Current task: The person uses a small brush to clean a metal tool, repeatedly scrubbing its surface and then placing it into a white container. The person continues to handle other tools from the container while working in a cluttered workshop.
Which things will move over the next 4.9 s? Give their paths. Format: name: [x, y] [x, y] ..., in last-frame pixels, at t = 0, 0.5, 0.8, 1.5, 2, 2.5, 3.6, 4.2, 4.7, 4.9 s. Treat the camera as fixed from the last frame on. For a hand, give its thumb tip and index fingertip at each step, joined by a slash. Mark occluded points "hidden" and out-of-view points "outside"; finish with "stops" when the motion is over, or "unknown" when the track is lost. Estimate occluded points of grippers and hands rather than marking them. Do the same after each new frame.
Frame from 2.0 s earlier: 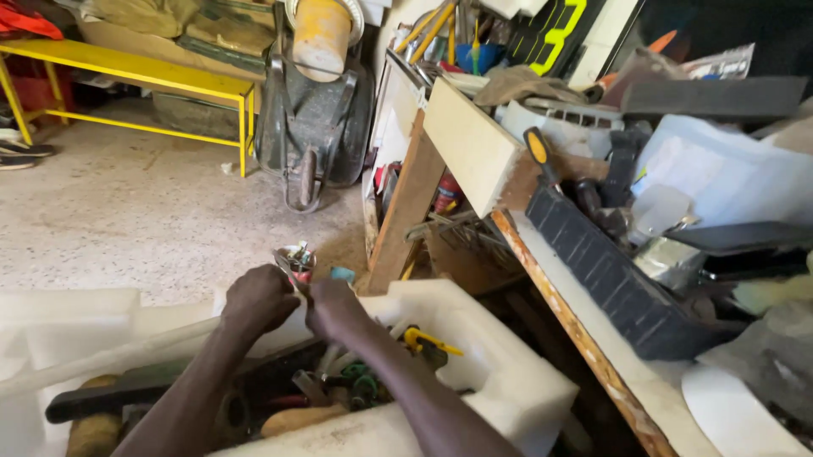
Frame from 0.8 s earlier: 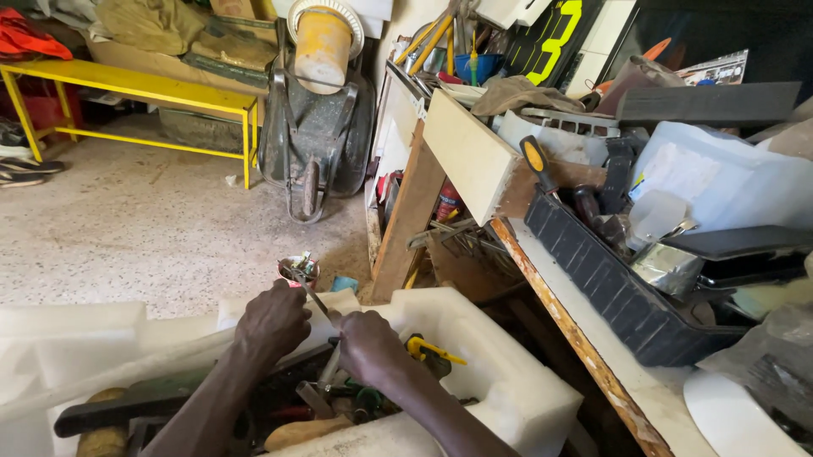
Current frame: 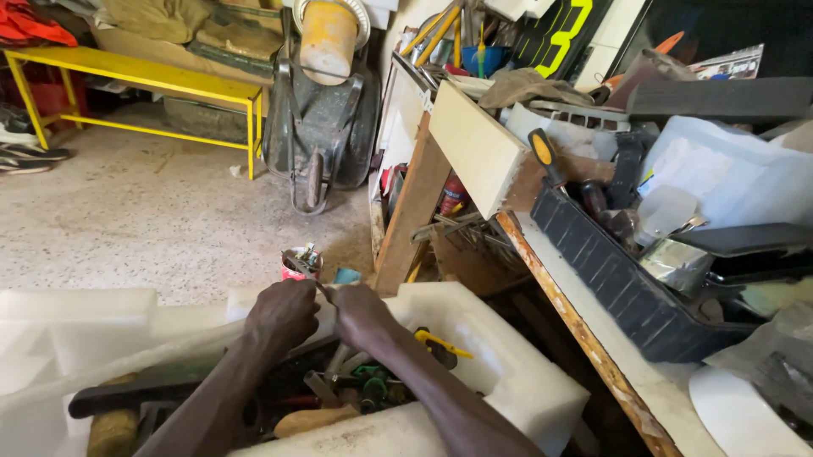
right hand: [335, 314]/[327, 307] [336, 321]/[337, 314] [331, 325]/[328, 309] [387, 344]/[341, 308] [359, 332]/[341, 320] [348, 336]/[336, 321] [363, 344]/[355, 330] [364, 339]/[362, 333] [357, 328]/[351, 315] [352, 323]/[349, 314]

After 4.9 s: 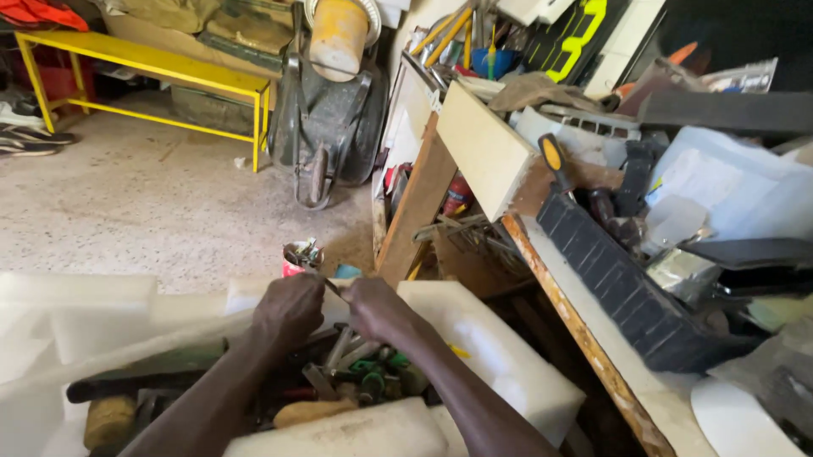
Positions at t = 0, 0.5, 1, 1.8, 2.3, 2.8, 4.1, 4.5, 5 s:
left hand: [316, 314]/[311, 302] [330, 312]/[326, 310] [322, 304]/[311, 300] [317, 299]/[304, 301] [315, 312]/[309, 300] [314, 308]/[305, 303] [313, 305]/[303, 302] [311, 310]/[300, 305] [326, 320]/[316, 310]
right hand: [354, 318]/[351, 309] [354, 328]/[351, 324] [354, 304]/[337, 287] [359, 330]/[335, 296] [337, 317]/[327, 301] [354, 311]/[348, 312] [369, 344]/[349, 322] [341, 316]/[335, 309] [331, 314]/[339, 307]

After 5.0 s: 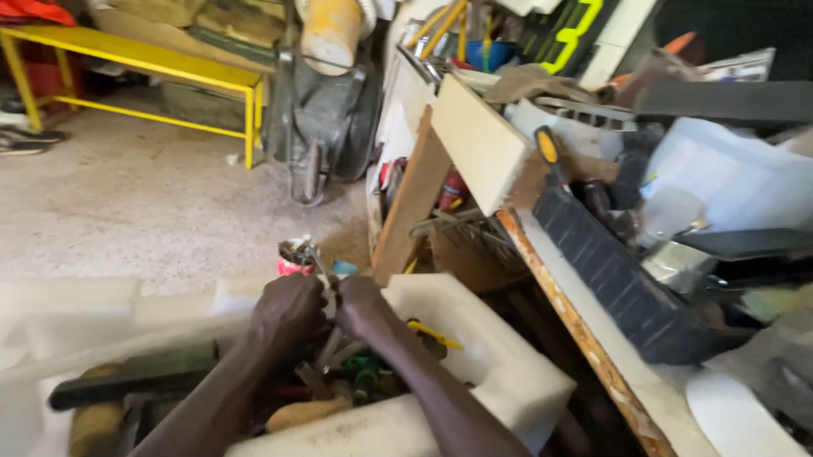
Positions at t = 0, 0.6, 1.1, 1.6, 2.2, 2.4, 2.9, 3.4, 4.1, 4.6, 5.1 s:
thin metal hand file: [327, 273] [325, 287] [318, 277] [323, 277] [336, 292] [336, 295] [330, 288] [342, 285] [328, 286] [323, 284] [330, 293]
left hand: [326, 315]/[315, 306] [307, 301]/[298, 299] [314, 309]/[304, 302] [318, 304]/[308, 300] [311, 298]/[305, 298] [303, 301]/[302, 301] [310, 303]/[302, 298] [337, 316]/[328, 313] [309, 291]/[312, 290] [303, 300]/[302, 293] [305, 301]/[302, 297]
right hand: [331, 309]/[338, 302] [350, 316]/[339, 310] [345, 315]/[340, 309] [337, 305]/[337, 305] [378, 330]/[348, 301] [374, 329]/[348, 302] [353, 313]/[347, 308] [339, 310]/[340, 304] [377, 324]/[341, 298] [358, 319]/[339, 315] [373, 333]/[340, 304]

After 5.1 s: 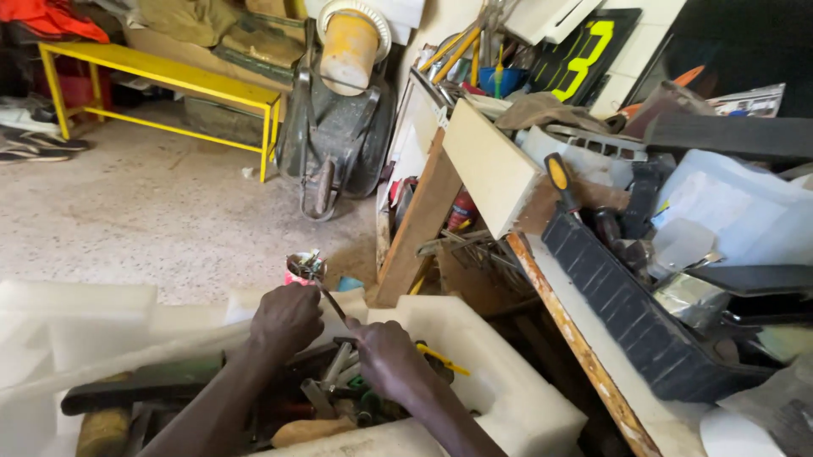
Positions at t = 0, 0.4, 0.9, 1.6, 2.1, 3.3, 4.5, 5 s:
thin metal hand file: [337, 308] [326, 293] [328, 296] [342, 308] [343, 307] [328, 292] stops
right hand: [378, 351]/[346, 320] [343, 322]/[337, 317] [340, 324]/[343, 312] [388, 355]/[347, 314] [392, 345]/[355, 316] [346, 321]/[335, 316] [345, 311]/[332, 306] [353, 323]/[340, 313]

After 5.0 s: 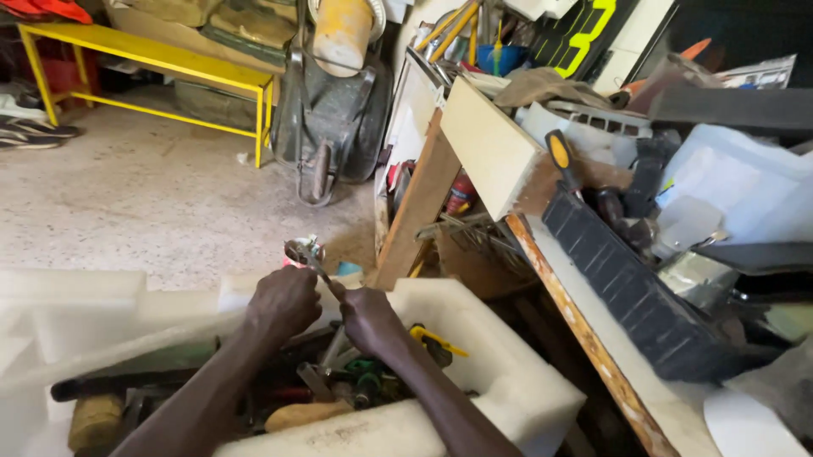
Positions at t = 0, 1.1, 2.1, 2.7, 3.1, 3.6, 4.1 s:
thin metal hand file: [323, 275] [395, 226] [369, 211] [347, 236] [304, 240] [296, 271] [307, 281]
long white plastic pipe: [165, 336] [163, 329] [156, 310] [138, 330] [125, 315] [135, 324] [137, 330]
left hand: [318, 301]/[308, 294] [319, 293]/[314, 286] [313, 279]/[314, 268] [294, 289]/[282, 285] [293, 293]/[282, 290] [295, 295]/[282, 298] [298, 301]/[285, 299]
right hand: [346, 306]/[333, 297] [396, 268]/[399, 241] [364, 242]/[358, 253] [351, 277]/[348, 275] [329, 281]/[317, 265] [309, 300]/[299, 284] [329, 321]/[322, 307]

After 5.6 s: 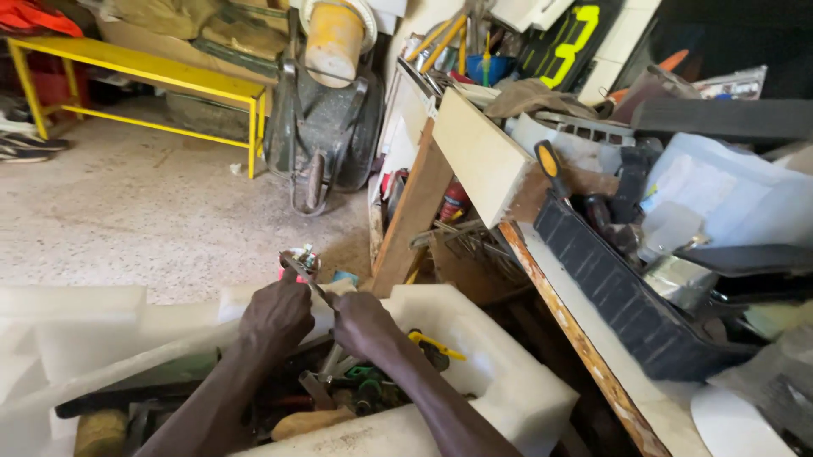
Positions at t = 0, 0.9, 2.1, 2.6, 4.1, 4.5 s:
thin metal hand file: [315, 287] [340, 306] [304, 276] [325, 303] [313, 275] [299, 269]
right hand: [339, 326]/[336, 315] [386, 346]/[354, 313] [320, 307]/[320, 292] [357, 334]/[342, 336] [328, 301]/[323, 299] [322, 298]/[315, 297]

